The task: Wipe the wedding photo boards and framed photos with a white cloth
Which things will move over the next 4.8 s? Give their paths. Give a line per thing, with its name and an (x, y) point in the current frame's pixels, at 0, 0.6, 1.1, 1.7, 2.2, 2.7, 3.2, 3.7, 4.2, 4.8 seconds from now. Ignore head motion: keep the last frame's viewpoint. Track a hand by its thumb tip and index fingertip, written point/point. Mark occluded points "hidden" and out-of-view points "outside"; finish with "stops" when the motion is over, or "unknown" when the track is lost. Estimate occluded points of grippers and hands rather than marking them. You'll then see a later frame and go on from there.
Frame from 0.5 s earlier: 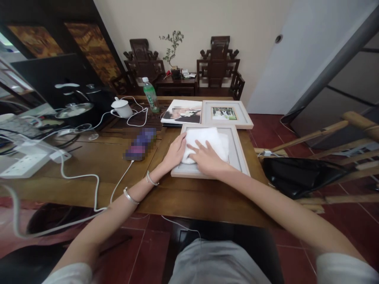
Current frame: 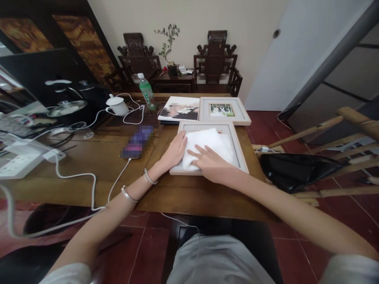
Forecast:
white cloth: (208, 148) (208, 153) (249, 152) (243, 147) (235, 140) (201, 123) (243, 129) (237, 146) (234, 144) (232, 131)
left hand: (187, 139)/(187, 132) (185, 142)/(189, 136) (186, 144)/(190, 138) (186, 144)/(189, 138) (186, 145)/(189, 138) (186, 144)/(191, 138) (181, 147)/(188, 138) (180, 147)/(189, 138) stops
right hand: (204, 164)/(193, 164) (201, 171)/(192, 169) (247, 171)/(230, 168) (238, 164)/(223, 159) (232, 154)/(219, 149) (197, 135)/(188, 134) (239, 144)/(226, 142) (234, 161)/(217, 156) (230, 159)/(216, 153) (230, 146)/(216, 140)

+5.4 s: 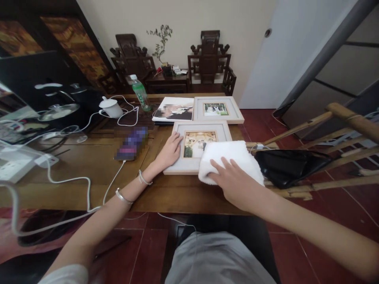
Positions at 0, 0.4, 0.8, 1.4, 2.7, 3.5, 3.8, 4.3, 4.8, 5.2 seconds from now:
white cloth: (230, 163) (226, 127) (230, 153) (226, 126) (223, 138) (219, 124) (218, 149) (214, 139) (217, 146) (210, 156)
right hand: (226, 181)/(208, 173) (223, 141)/(210, 133) (227, 171)/(210, 164) (219, 139)/(208, 130) (218, 154)/(204, 149) (215, 138)/(203, 131) (214, 164)/(199, 159) (211, 155)/(196, 148) (215, 161)/(198, 157) (210, 173)/(191, 168)

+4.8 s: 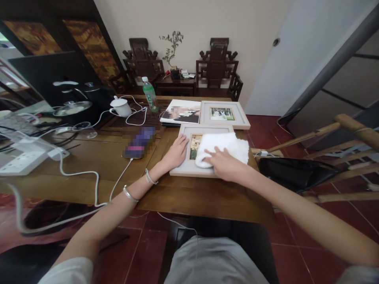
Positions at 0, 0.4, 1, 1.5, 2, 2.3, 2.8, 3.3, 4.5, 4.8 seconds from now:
white cloth: (222, 150) (215, 160) (215, 147) (203, 145) (221, 125) (242, 133) (241, 147) (241, 144) (241, 156) (214, 157)
left hand: (186, 147)/(190, 140) (185, 147)/(189, 140) (186, 147)/(190, 140) (183, 138)/(186, 133) (187, 145)/(189, 137) (186, 146)/(189, 139) (187, 147)/(190, 141) (187, 147)/(191, 141) (188, 147)/(189, 141) (187, 142)/(190, 140)
right hand: (219, 165)/(202, 160) (214, 176)/(195, 171) (212, 162)/(198, 160) (197, 160)/(187, 157) (214, 137)/(207, 135) (234, 146)/(225, 143) (235, 161)/(222, 157) (235, 157)/(223, 155) (236, 174)/(222, 171) (205, 174)/(196, 170)

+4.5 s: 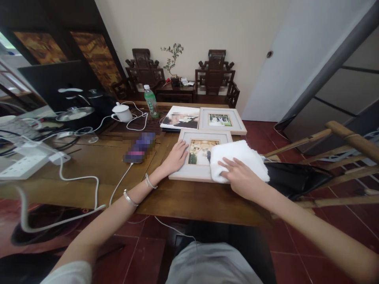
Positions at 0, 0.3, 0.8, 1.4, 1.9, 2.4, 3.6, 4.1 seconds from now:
white cloth: (238, 161) (212, 162) (204, 139) (234, 159) (230, 137) (231, 168) (226, 166) (227, 135)
right hand: (233, 178)/(220, 176) (204, 178)/(194, 174) (198, 152)/(191, 149) (238, 173)/(220, 170) (234, 147)/(220, 145) (230, 185)/(213, 179) (221, 183)/(206, 174) (220, 147)/(211, 139)

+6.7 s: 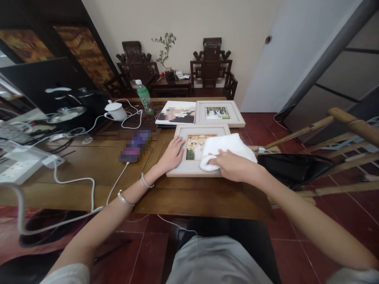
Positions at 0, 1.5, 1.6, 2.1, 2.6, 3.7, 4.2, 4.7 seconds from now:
white cloth: (227, 152) (223, 140) (222, 145) (221, 151) (220, 143) (220, 149) (222, 141) (220, 154)
right hand: (225, 166)/(209, 166) (220, 155)/(206, 151) (219, 162)/(205, 157) (219, 168)/(203, 163) (216, 158)/(202, 155) (217, 165)/(202, 163) (218, 155)/(204, 151) (216, 170)/(201, 165)

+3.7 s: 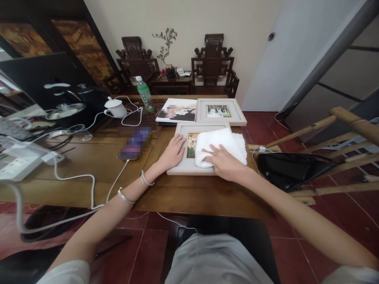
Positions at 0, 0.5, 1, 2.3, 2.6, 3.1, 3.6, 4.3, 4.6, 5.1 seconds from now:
white cloth: (221, 148) (223, 139) (221, 153) (227, 139) (225, 140) (224, 148) (222, 144) (222, 135) (215, 149) (226, 137)
right hand: (218, 164)/(203, 161) (219, 154)/(205, 150) (217, 169)/(202, 164) (222, 153)/(210, 149) (220, 155)/(208, 150) (219, 164)/(206, 160) (216, 160)/(204, 156) (217, 150)/(205, 146) (212, 164)/(198, 162) (221, 150)/(209, 146)

